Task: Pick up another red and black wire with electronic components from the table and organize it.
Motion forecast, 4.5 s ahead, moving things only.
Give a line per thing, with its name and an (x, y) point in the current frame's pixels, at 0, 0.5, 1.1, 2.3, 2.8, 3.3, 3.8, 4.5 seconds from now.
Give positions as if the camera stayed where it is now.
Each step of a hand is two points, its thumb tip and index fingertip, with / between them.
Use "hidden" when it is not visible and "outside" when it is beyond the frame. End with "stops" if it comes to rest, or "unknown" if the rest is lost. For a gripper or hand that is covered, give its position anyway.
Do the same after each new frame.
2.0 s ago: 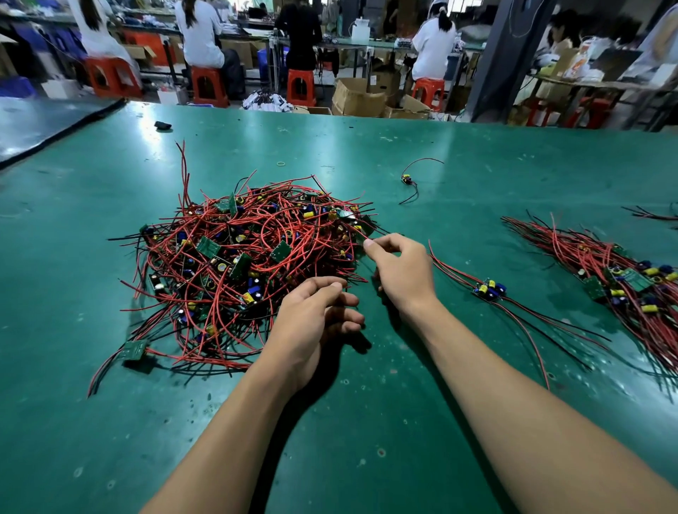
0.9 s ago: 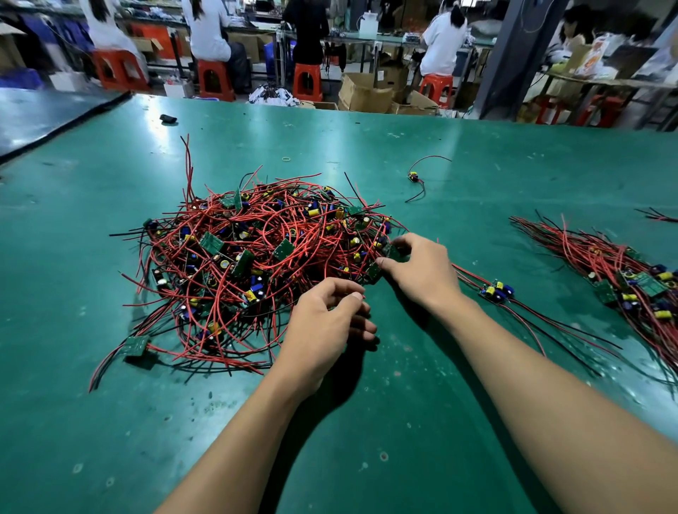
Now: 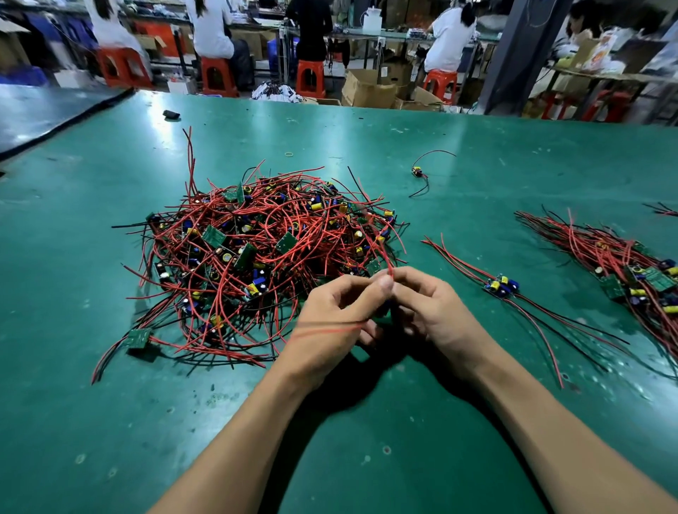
small circuit board with red and black wires: (386, 301) (388, 303) (397, 329) (379, 332) (382, 335) (381, 339) (380, 337) (375, 332)
left hand: (393, 282)/(393, 288) (393, 312)/(389, 298) (395, 316)/(405, 325) (388, 316)/(394, 326) (387, 313)/(393, 320) (393, 318)/(397, 327) (395, 315)/(398, 324) (386, 309)/(392, 316)
right hand: (383, 286)/(372, 285) (397, 277)/(391, 281) (387, 302)/(391, 297) (439, 257)/(449, 270) (385, 300)/(386, 301) (412, 273)/(427, 276) (450, 256)/(452, 268) (444, 259)/(449, 262)

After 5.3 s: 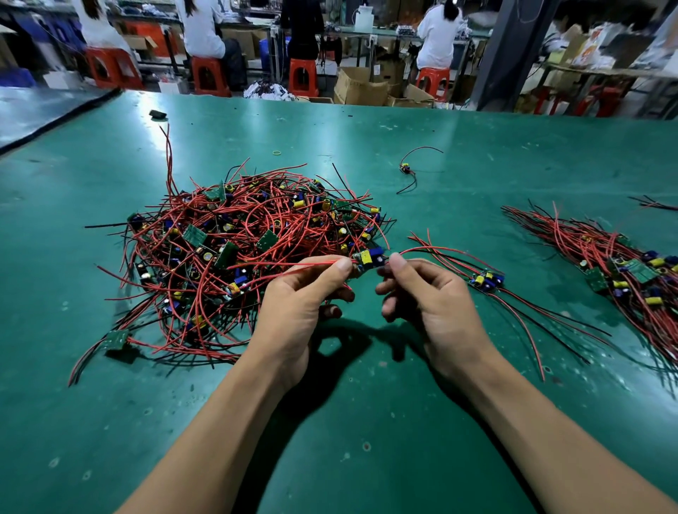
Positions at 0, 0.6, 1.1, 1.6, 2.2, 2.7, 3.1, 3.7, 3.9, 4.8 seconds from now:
small circuit board with red and black wires: (369, 258) (394, 300) (378, 305) (367, 332) (364, 329) (360, 342) (361, 340) (363, 325) (361, 330) (368, 346)
left hand: (353, 265)/(353, 264) (361, 277)/(372, 282) (374, 299)/(382, 300) (377, 316)/(383, 325) (372, 306)/(381, 315) (379, 320)/(387, 331) (379, 318)/(387, 329) (369, 305)/(378, 316) (371, 309)/(378, 321) (389, 320)/(393, 337)
right hand: (390, 262)/(378, 273) (385, 264)/(368, 282) (376, 273)/(371, 290) (371, 292)/(365, 308) (370, 294)/(366, 300) (392, 272)/(389, 269) (409, 265)/(406, 253) (370, 289)/(362, 291) (370, 290)/(366, 300) (429, 249)/(434, 264)

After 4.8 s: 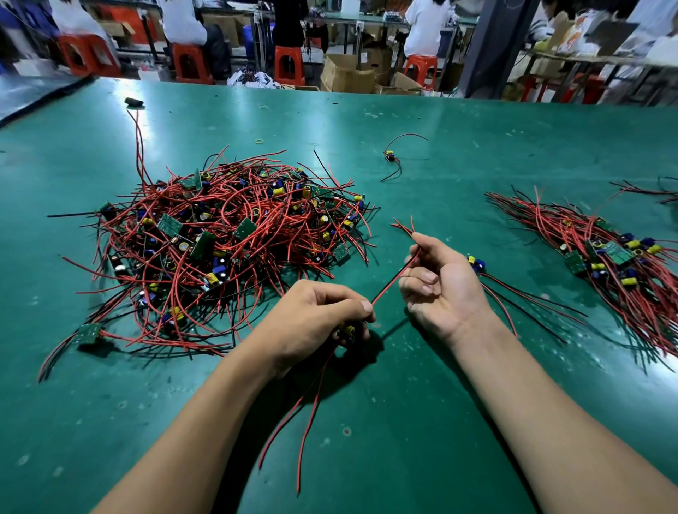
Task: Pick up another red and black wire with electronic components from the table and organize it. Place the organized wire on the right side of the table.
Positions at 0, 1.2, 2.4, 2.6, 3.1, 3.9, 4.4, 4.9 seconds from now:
small circuit board with red and black wires: (347, 333) (432, 271) (447, 267) stops
small circuit board with red and black wires: (340, 253) (340, 253) (339, 252) (346, 267) (392, 235) (353, 303) stops
left hand: (370, 306)/(374, 323) (331, 265)/(338, 264) (332, 274)/(342, 281) (331, 273)/(342, 280) (338, 266)/(354, 283) (362, 294)/(351, 279) (360, 296)/(361, 287) (354, 292)/(365, 294)
right hand: (411, 235)/(415, 250) (421, 270)/(428, 253) (324, 250)/(337, 241) (334, 266)/(346, 260) (405, 230)/(380, 244) (353, 279)/(335, 287) (363, 257)/(369, 272) (346, 270)/(344, 286)

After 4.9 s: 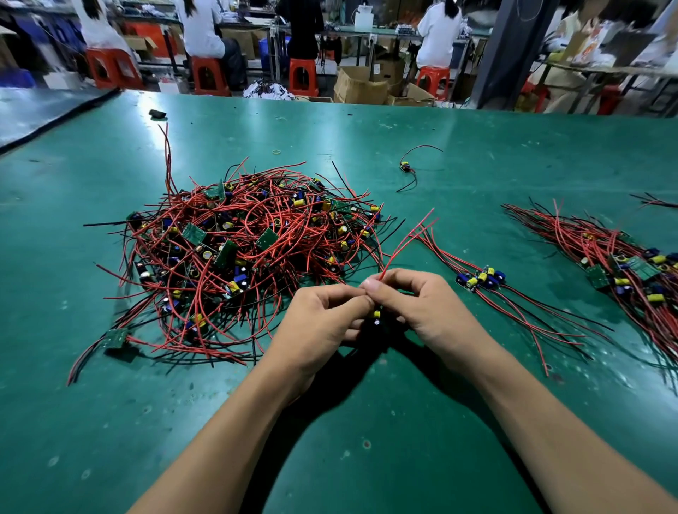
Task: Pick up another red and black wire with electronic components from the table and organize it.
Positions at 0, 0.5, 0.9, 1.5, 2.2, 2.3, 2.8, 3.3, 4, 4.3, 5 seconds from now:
small circuit board with red and black wires: (375, 317) (379, 319) (381, 326) (379, 328) (381, 332) (383, 335) (374, 310) (366, 264) (362, 287) (376, 305) (374, 318)
left hand: (373, 303)/(385, 305) (379, 308)/(386, 315) (384, 315)/(389, 324) (385, 316)/(390, 322) (384, 318)/(391, 330) (388, 324)/(392, 337) (374, 295)/(381, 298) (354, 271)/(356, 262) (362, 268)/(372, 286) (378, 291)/(385, 299) (379, 305)/(395, 308)
right hand: (366, 281)/(364, 297) (377, 276)/(369, 294) (410, 257)/(411, 275) (444, 242)/(442, 257) (389, 269)/(386, 279) (401, 263)/(399, 270) (399, 259)/(389, 270) (374, 275)/(366, 285) (413, 255)/(378, 275) (374, 279)/(363, 287) (373, 286)/(359, 294)

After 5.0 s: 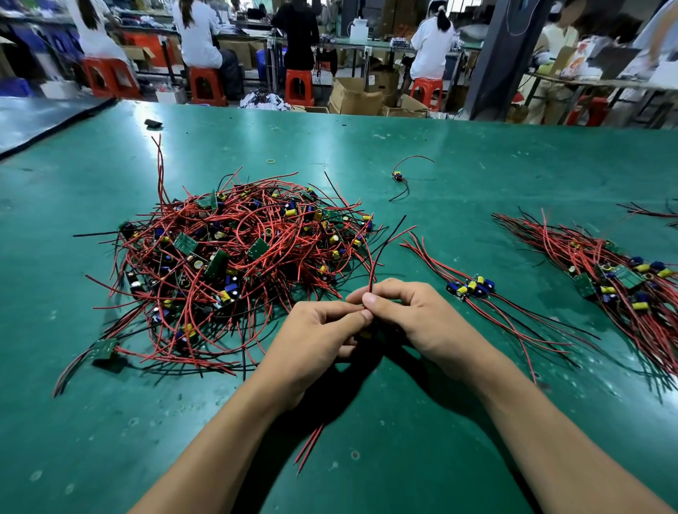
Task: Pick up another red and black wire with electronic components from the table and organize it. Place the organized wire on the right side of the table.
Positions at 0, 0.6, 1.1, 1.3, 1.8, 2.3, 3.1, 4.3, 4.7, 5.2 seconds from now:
small circuit board with red and black wires: (362, 329) (361, 338) (368, 344) (367, 349) (371, 334) (371, 348) (368, 319) (426, 296) (439, 278) (439, 278)
left hand: (368, 315)/(384, 318) (368, 321)/(376, 338) (375, 325)/(380, 342) (377, 330)/(385, 347) (363, 318)/(374, 332) (375, 333)/(384, 351) (342, 277)/(372, 302) (333, 300)/(309, 281) (343, 295)/(331, 271) (341, 299)/(349, 292)
right hand: (362, 296)/(349, 304) (357, 297)/(355, 310) (389, 271)/(379, 272) (406, 265)/(394, 264) (360, 291)/(353, 300) (397, 270)/(399, 270) (411, 246)/(389, 268) (409, 284)/(419, 293) (366, 305)/(362, 294) (399, 277)/(397, 266)

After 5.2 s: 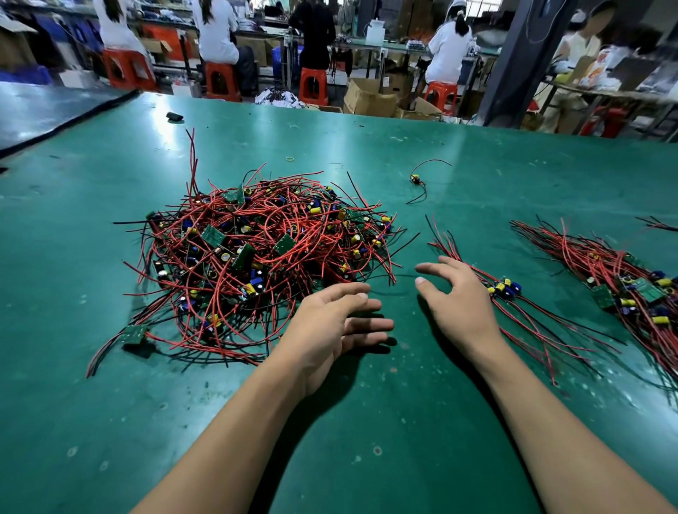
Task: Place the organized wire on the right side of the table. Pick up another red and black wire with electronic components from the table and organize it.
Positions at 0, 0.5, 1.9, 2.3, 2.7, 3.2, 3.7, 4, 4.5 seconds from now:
small circuit board with red and black wires: (378, 241) (382, 243) (389, 301) (394, 307) (390, 315) (389, 320) (393, 335) (387, 328) (385, 328)
left hand: (365, 298)/(372, 292) (364, 298)/(376, 296) (382, 322)/(382, 317) (387, 325)/(385, 320) (390, 306)/(395, 309) (384, 304)/(396, 311) (389, 318)/(402, 321) (381, 309)/(393, 322) (387, 312)/(394, 327)
right hand: (419, 279)/(417, 268) (377, 239)/(386, 238) (369, 301)/(372, 294) (392, 284)/(380, 281) (381, 287)/(375, 284) (388, 286)/(385, 283) (383, 302)/(383, 301) (379, 293)/(386, 296) (409, 264)/(417, 270)

